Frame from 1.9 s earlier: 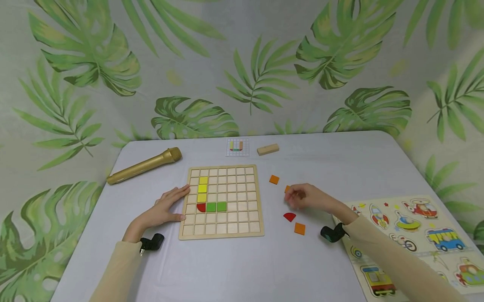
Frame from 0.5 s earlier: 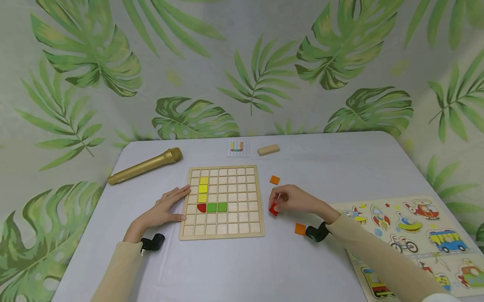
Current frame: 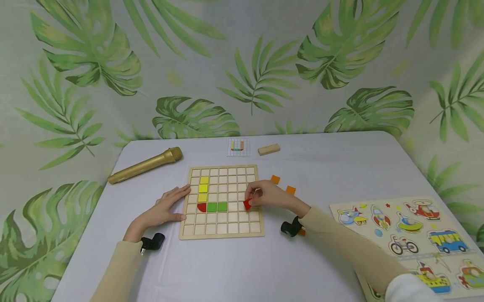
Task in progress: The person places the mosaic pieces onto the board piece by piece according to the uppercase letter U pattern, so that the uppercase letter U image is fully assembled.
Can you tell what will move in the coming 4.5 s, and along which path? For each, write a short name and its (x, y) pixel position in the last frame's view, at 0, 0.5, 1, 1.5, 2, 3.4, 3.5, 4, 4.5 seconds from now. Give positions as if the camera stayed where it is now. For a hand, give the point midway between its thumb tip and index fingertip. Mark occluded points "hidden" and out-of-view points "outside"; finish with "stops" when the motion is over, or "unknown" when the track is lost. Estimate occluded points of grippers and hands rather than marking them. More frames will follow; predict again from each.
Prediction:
red quarter-circle mosaic piece: (247, 205) (230, 206) stops
orange square mosaic piece: (302, 232) (302, 232) (302, 232) (302, 232) (302, 232) (302, 232) (302, 232) (301, 230) (295, 226)
right hand: (252, 201) (235, 203) (238, 202) (239, 200) (270, 196) (302, 225) (302, 226) (303, 229) (297, 223)

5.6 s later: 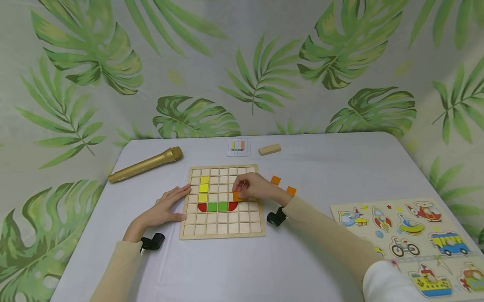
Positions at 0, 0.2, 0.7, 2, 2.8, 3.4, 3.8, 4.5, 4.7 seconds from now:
orange square mosaic piece: (291, 191) (291, 191) (291, 191) (291, 191) (291, 191) (287, 191) (271, 185) (235, 186) (233, 187)
right hand: (240, 193) (236, 193) (236, 194) (289, 179) (293, 189) (289, 190) (273, 182) (236, 183) (235, 184)

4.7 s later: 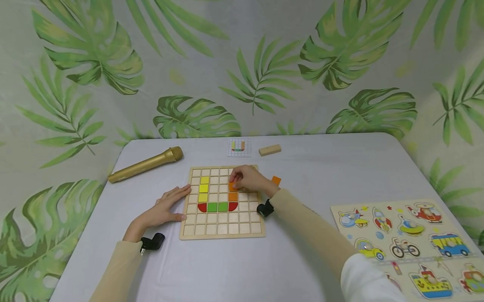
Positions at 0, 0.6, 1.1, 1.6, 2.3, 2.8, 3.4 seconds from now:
orange square mosaic piece: (276, 180) (276, 180) (276, 180) (276, 180) (276, 180) (275, 181) (251, 177)
right hand: (235, 184) (237, 183) (260, 173) (280, 168) (279, 178) (278, 179) (254, 173)

